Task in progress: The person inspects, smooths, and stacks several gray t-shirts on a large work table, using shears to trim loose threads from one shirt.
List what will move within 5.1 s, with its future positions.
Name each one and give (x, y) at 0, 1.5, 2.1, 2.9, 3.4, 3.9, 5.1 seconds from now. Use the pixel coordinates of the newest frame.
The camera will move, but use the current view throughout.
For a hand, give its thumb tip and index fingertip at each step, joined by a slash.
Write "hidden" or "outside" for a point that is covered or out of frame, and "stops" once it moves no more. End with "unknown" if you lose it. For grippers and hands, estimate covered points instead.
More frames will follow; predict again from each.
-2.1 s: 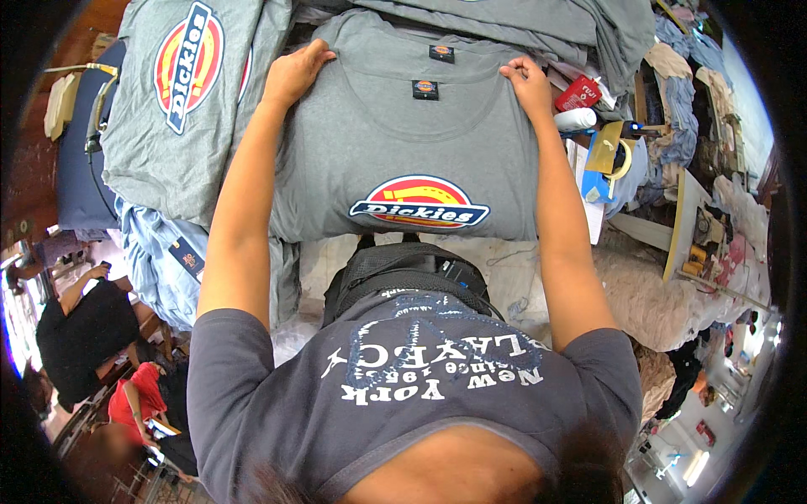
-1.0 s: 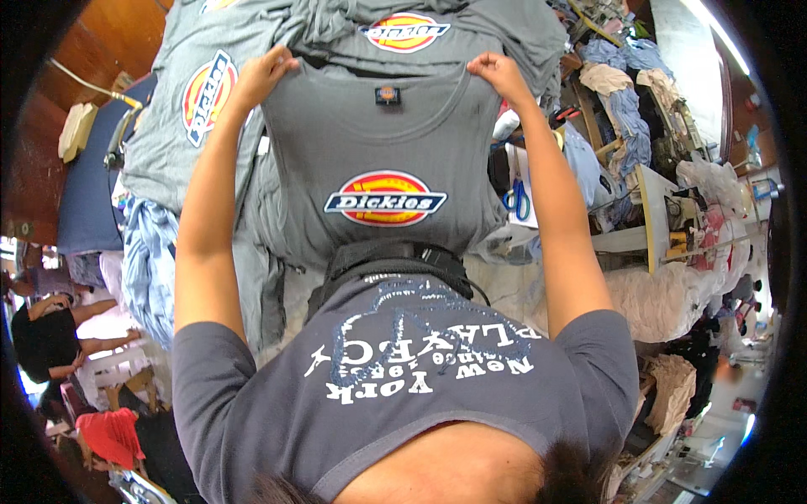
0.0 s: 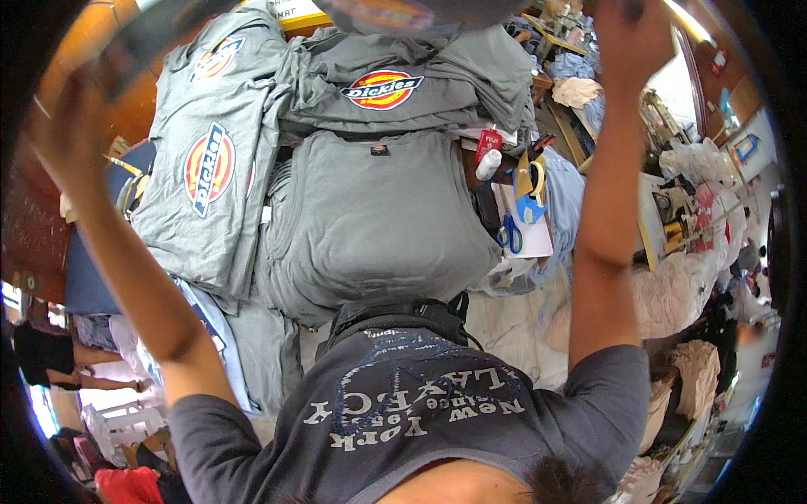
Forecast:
gray Dickies logo t-shirt: hidden (369, 208) (373, 202) (388, 219) (388, 219) (385, 217) (350, 211)

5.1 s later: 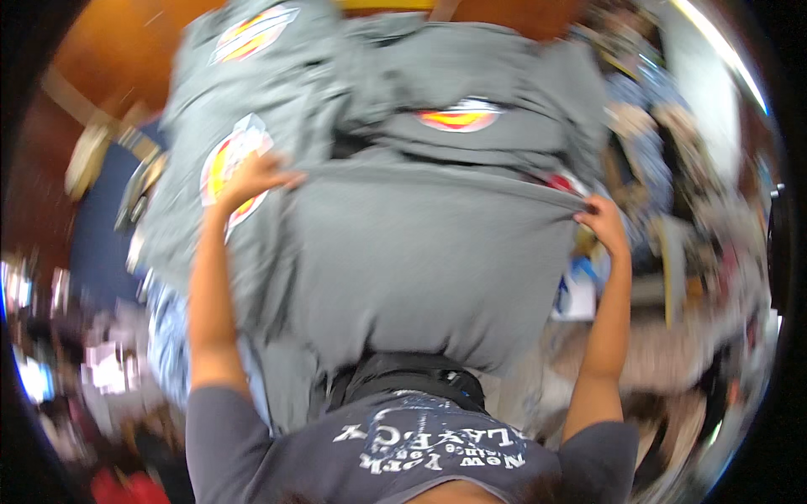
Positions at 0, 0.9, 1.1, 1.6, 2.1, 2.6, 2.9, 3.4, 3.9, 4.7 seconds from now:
gray Dickies logo t-shirt: (422, 265) (431, 242) (432, 241) (423, 272) (415, 277) (422, 276) (431, 311) (438, 345) (430, 261) (534, 283)
left hand: (298, 185)/(279, 187) (396, 212)/(380, 180) (394, 207)/(378, 176) (342, 316)/(334, 302) (342, 341)/(326, 333) (350, 336)/(343, 330) (343, 365)/(334, 356) (304, 376)/(306, 364) (315, 237)/(320, 238) (113, 251)/(108, 169)
right hand: (585, 225)/(583, 208) (495, 227)/(507, 201) (496, 224)/(506, 199) (545, 306)/(540, 301) (510, 337)/(512, 323) (505, 335)/(509, 326) (527, 360)/(533, 348) (556, 370)/(557, 361) (546, 248)/(542, 245) (719, 264)/(717, 221)

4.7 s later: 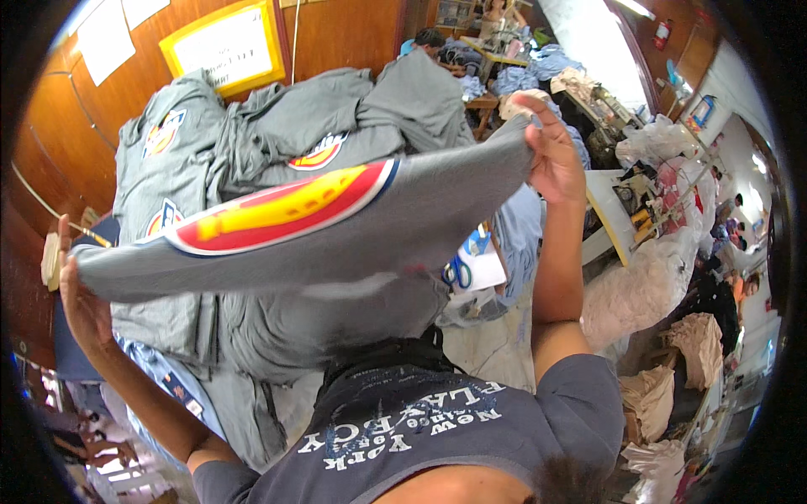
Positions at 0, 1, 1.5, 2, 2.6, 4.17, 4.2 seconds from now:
gray Dickies logo t-shirt: (315, 233) (328, 275) (330, 297) (328, 292) stops
left hand: (76, 260)/(73, 225) (223, 341)/(210, 319) (247, 366)/(231, 355) (281, 274)/(274, 256) (261, 235)/(249, 232) (287, 232)/(277, 219) (279, 230)/(270, 219)
right hand: (535, 126)/(516, 96) (459, 284)/(461, 267) (457, 314)/(461, 312) (373, 265)/(375, 242) (380, 221)/(383, 209) (368, 193)/(371, 190) (366, 194)/(370, 191)

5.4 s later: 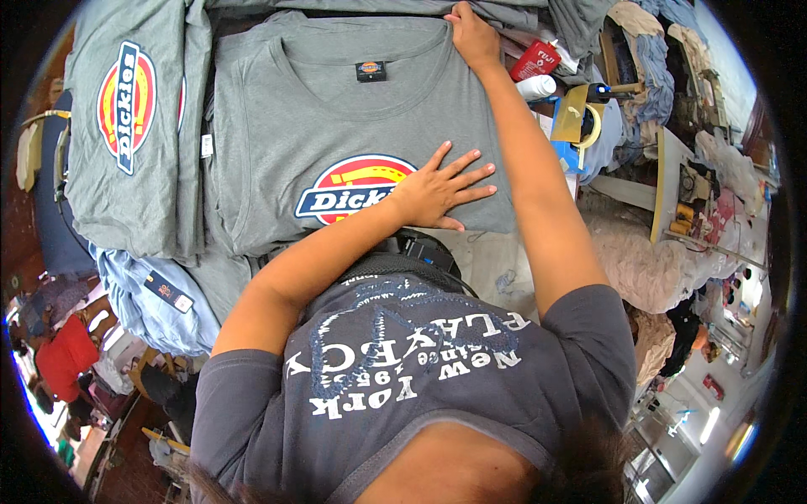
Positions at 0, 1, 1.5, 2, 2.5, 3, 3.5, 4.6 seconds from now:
left hand: (466, 232)/(496, 190) (269, 45)/(249, 27) (239, 224)/(227, 225) (236, 225)/(232, 219) (238, 221)/(230, 215) (310, 172)/(301, 145) (275, 61)/(263, 44) (472, 217)/(490, 168)
right hand: (450, 14)/(459, 13) (458, 36)/(470, 26) (508, 215)/(509, 213) (509, 212)/(508, 212) (512, 203)/(505, 207) (414, 177)/(418, 146) (446, 65)/(456, 39) (444, 19)/(450, 20)

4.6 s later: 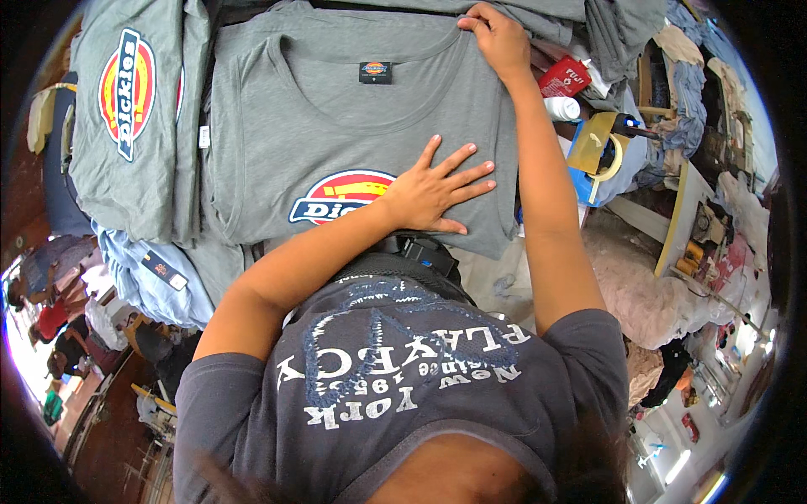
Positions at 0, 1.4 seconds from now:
left hand: (469, 234)/(496, 186) (276, 32)/(271, 28)

